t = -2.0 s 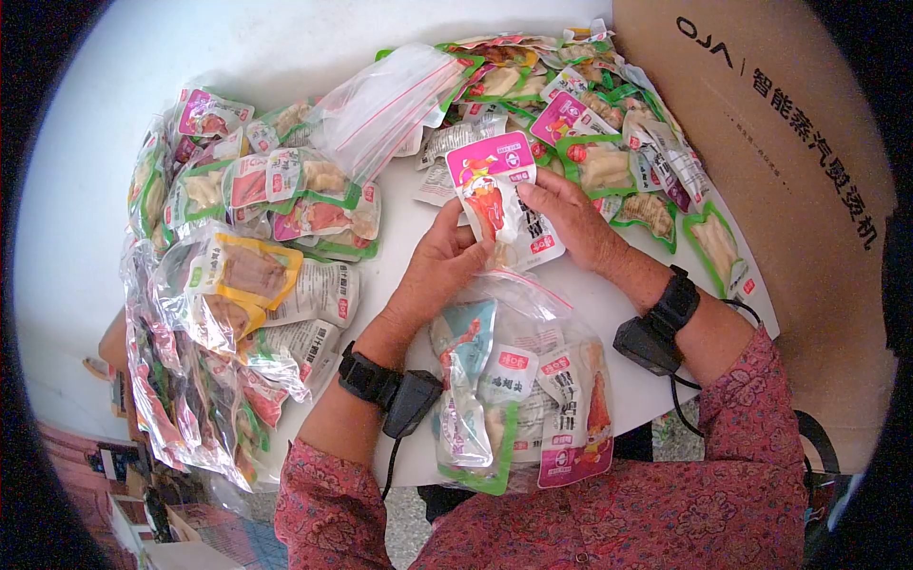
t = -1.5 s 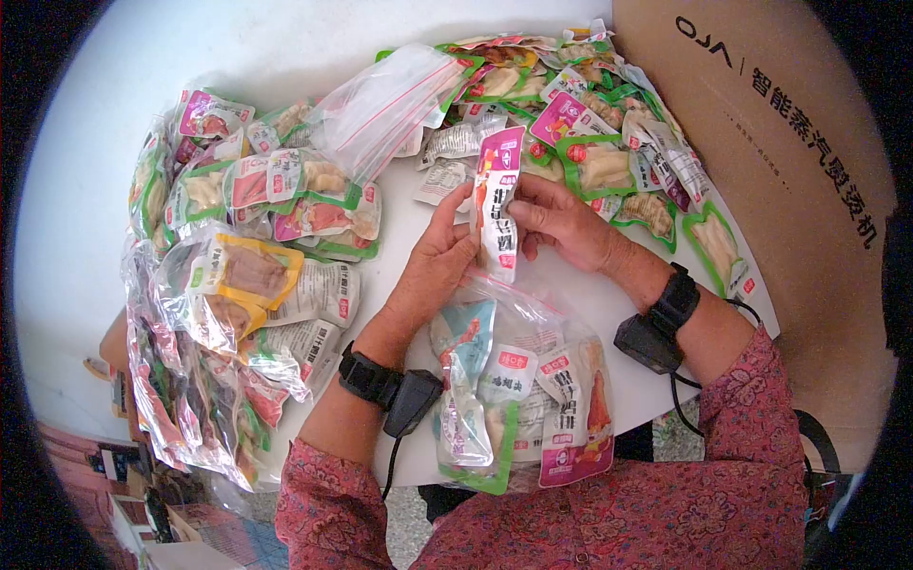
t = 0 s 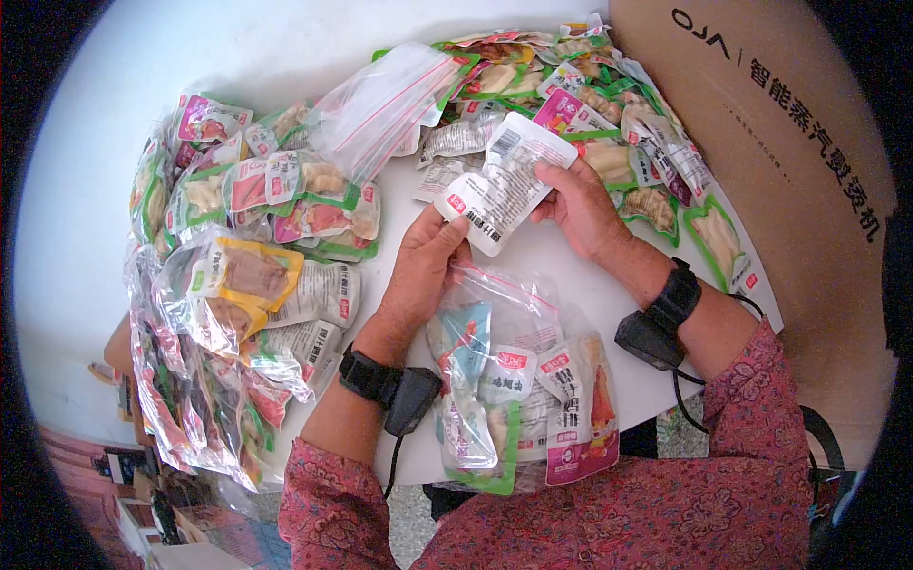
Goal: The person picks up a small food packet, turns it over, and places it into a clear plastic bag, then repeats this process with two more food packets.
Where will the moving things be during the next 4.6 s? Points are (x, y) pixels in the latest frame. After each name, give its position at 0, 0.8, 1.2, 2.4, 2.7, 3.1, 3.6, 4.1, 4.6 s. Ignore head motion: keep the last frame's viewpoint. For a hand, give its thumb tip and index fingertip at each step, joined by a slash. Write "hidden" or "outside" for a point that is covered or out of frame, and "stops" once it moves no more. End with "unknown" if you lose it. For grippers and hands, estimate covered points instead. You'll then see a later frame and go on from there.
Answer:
left hand: (467, 225)/(474, 208) (475, 234)/(480, 204) (474, 235)/(480, 204) (475, 239)/(475, 206) (475, 238)/(475, 206) (475, 238)/(475, 208) (462, 224)/(464, 198) (471, 248)/(492, 204) (466, 221)/(475, 223)

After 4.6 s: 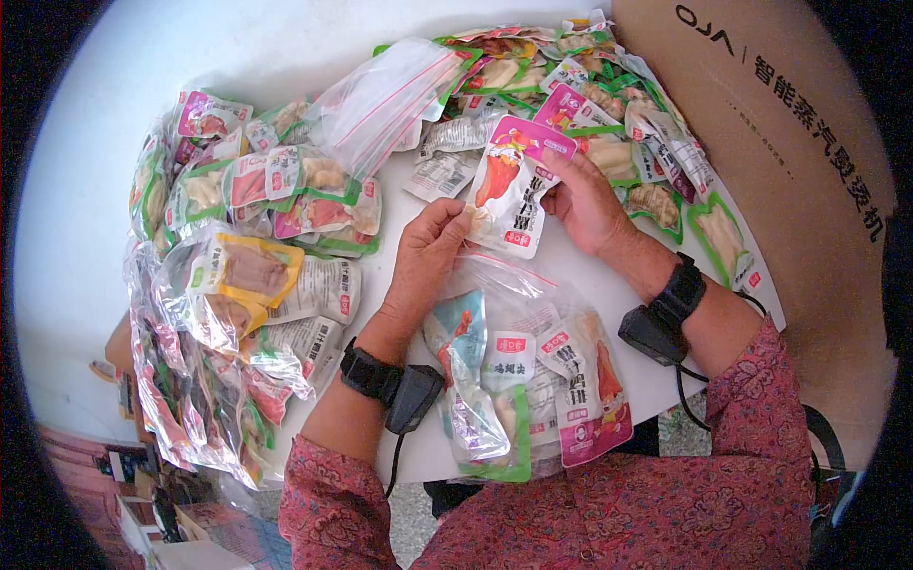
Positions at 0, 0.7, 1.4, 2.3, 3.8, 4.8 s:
pink and white chicken snack packet: (516, 187) (517, 192) (519, 193) (524, 186) (505, 272) (520, 395)
clear zip bag holding snack packets: (524, 365) (525, 365) (525, 366) (530, 356) (520, 352) (514, 333)
left hand: (468, 216)/(477, 218) (469, 217)/(474, 228) (470, 223)/(475, 228) (490, 234)/(480, 219) (493, 228)/(482, 226) (445, 198)/(442, 209)
right hand: (550, 150)/(529, 149) (551, 147)/(529, 155) (552, 146)/(531, 157) (555, 149)/(543, 144) (509, 205)/(493, 188) (522, 185)/(509, 200)

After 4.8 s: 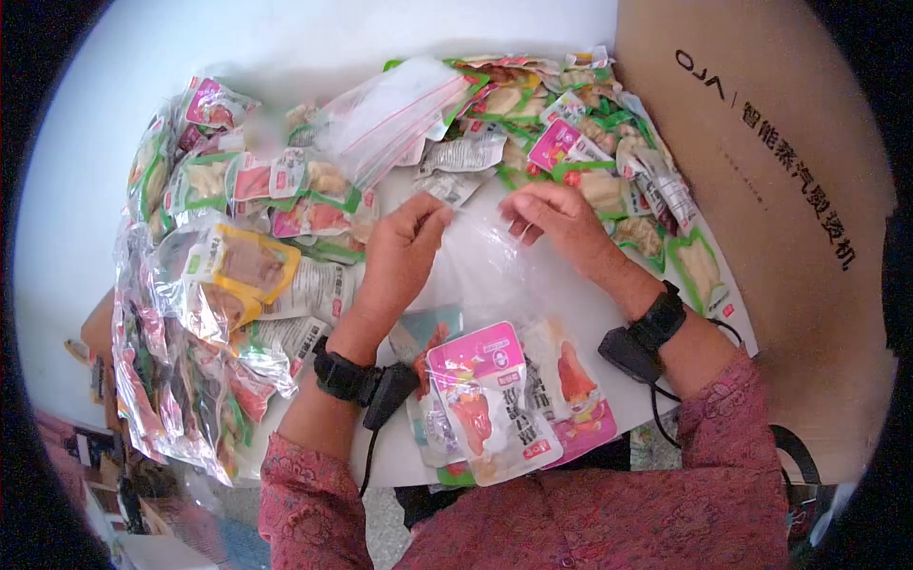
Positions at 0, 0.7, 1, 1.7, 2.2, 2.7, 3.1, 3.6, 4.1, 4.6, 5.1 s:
green-edged chicken wing tip packet: (602, 191) (596, 190) (549, 189) (461, 182) (491, 195) (495, 204) (514, 207) (514, 241) stops
clear zip bag holding snack packets: (499, 346) (505, 361) (506, 360) (514, 361) (515, 364) stops
left hand: (445, 214)/(441, 224) (465, 241)/(465, 249) (474, 237)/(480, 245) (444, 217)/(459, 218) (460, 222)/(478, 221) (462, 223)/(479, 236) (478, 233)/(497, 251) (489, 233)/(502, 232) (484, 235)/(498, 245) (478, 231)/(493, 239) (477, 228)/(495, 239)
right hand: (518, 209)/(503, 222) (542, 212)/(542, 194) (570, 156)/(568, 166) (530, 193)/(508, 189) (544, 188)/(534, 161) (535, 192)/(537, 169) (537, 187)/(515, 178) (522, 204)/(508, 205) (542, 179)/(508, 205) (519, 211)/(504, 203) (529, 197)/(513, 202)

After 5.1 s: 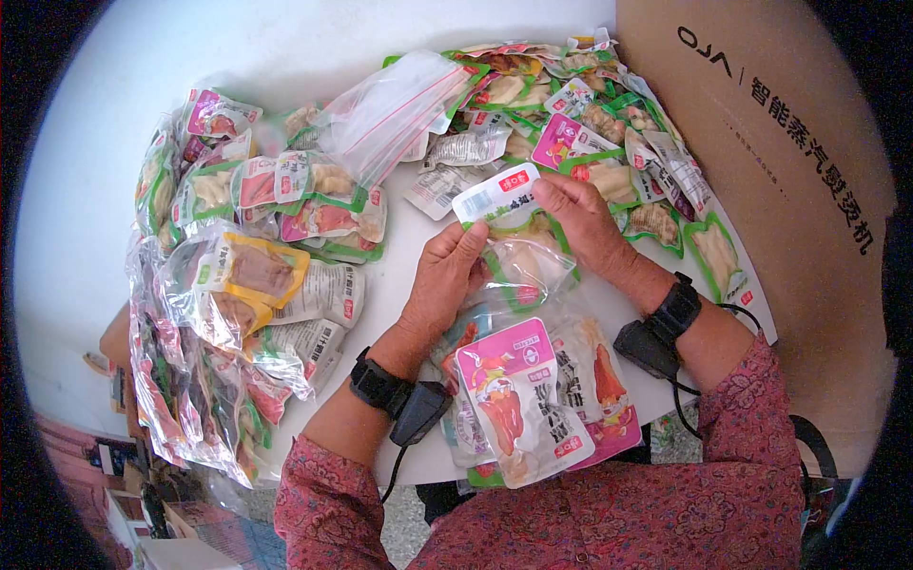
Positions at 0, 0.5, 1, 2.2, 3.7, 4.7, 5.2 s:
green-edged chicken wing tip packet: (516, 235) (518, 235) (518, 236) (516, 236) (532, 233) (534, 233) (535, 193)
left hand: (483, 222)/(502, 232) (484, 223)/(503, 230) (483, 225)/(503, 230) (483, 225)/(501, 223) (506, 244)/(517, 227) (501, 243)/(508, 230) (507, 249)/(500, 249)
right hand: (535, 187)/(520, 194) (538, 186)/(519, 193) (544, 180)/(522, 187) (537, 193)/(524, 176) (532, 191)/(527, 181) (548, 194)/(540, 181) (566, 151)/(551, 150)

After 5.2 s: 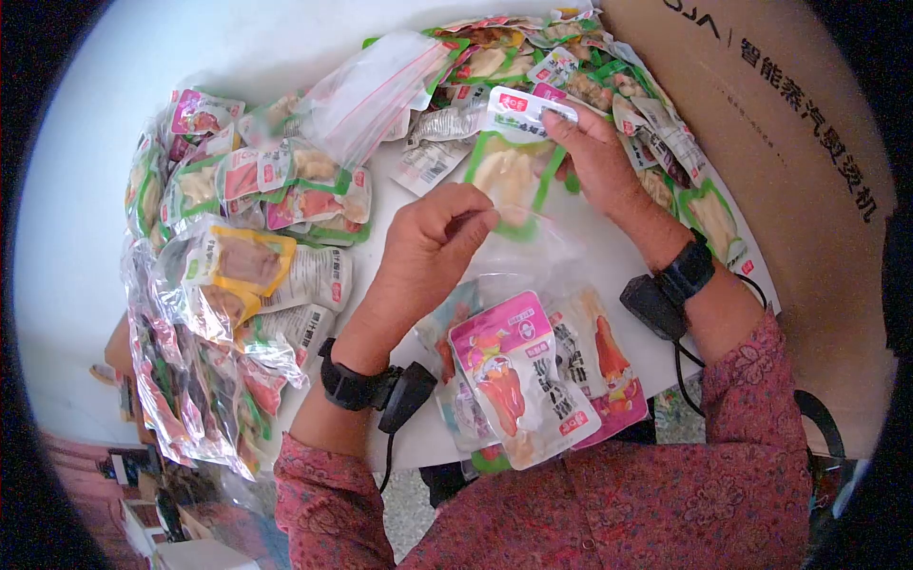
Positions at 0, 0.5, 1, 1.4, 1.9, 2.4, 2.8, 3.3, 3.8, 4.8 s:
green-edged chicken wing tip packet: (516, 161) (488, 227) (509, 355) (524, 353) stops
green-edged chicken wing tip packet: (601, 149) (601, 149) (601, 149) (601, 149) (597, 167) (589, 147) (491, 139) (469, 153) (469, 174) (500, 199)
clear zip bag holding snack packets: (526, 342) (511, 331) (493, 338) (504, 333) (517, 330) (512, 319) (522, 326) (520, 329) stops
pink and white chicken snack packet: (566, 104) (566, 104) (566, 104) (566, 104) (566, 104) (561, 137) stops
left hand: (490, 220)/(483, 221) (474, 202)/(467, 197) (452, 183)/(447, 182) (444, 179)/(438, 182) (450, 194)/(453, 204) (423, 177)/(448, 182) (460, 207)/(476, 197) (441, 185)/(457, 195) (453, 194)/(461, 201) (464, 200)/(485, 220)
right hand: (548, 117)/(534, 118) (506, 178)/(489, 169) (506, 281)/(491, 263) (505, 277)/(489, 294) (561, 140)/(565, 109) (569, 156)/(549, 116) (554, 140)/(526, 89) (524, 160)/(507, 136) (510, 167)/(497, 175) (505, 182)/(502, 194)

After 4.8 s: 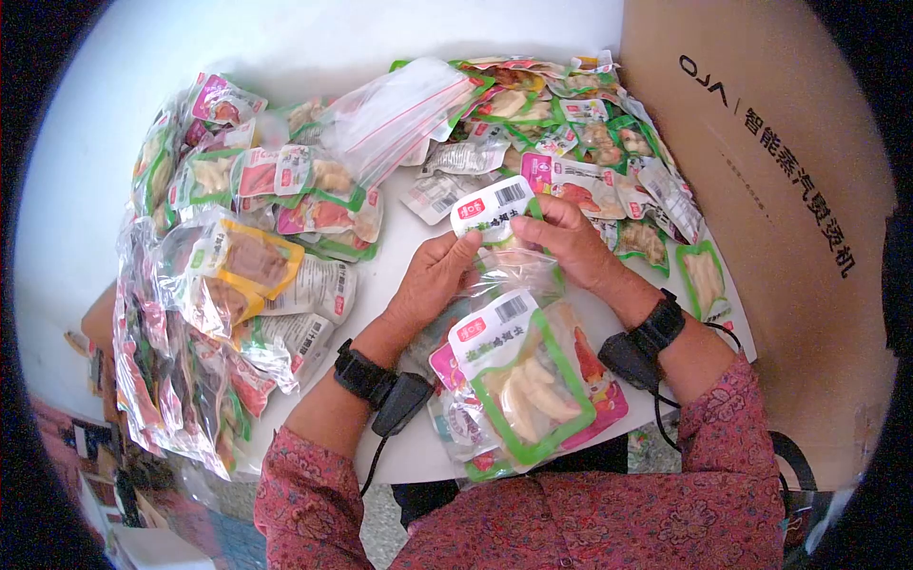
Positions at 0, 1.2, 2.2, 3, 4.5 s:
green-edged chicken wing tip packet: (505, 235) (506, 238) (508, 239) (507, 204) (526, 210)
left hand: (478, 233)/(493, 254) (472, 229)/(492, 232) (480, 242)/(491, 232) (486, 240)/(469, 199) (506, 267)/(510, 241)
right hand: (516, 221)/(511, 232) (523, 208)/(512, 223) (522, 209)/(515, 224) (520, 213)/(504, 185) (566, 169)/(537, 185)

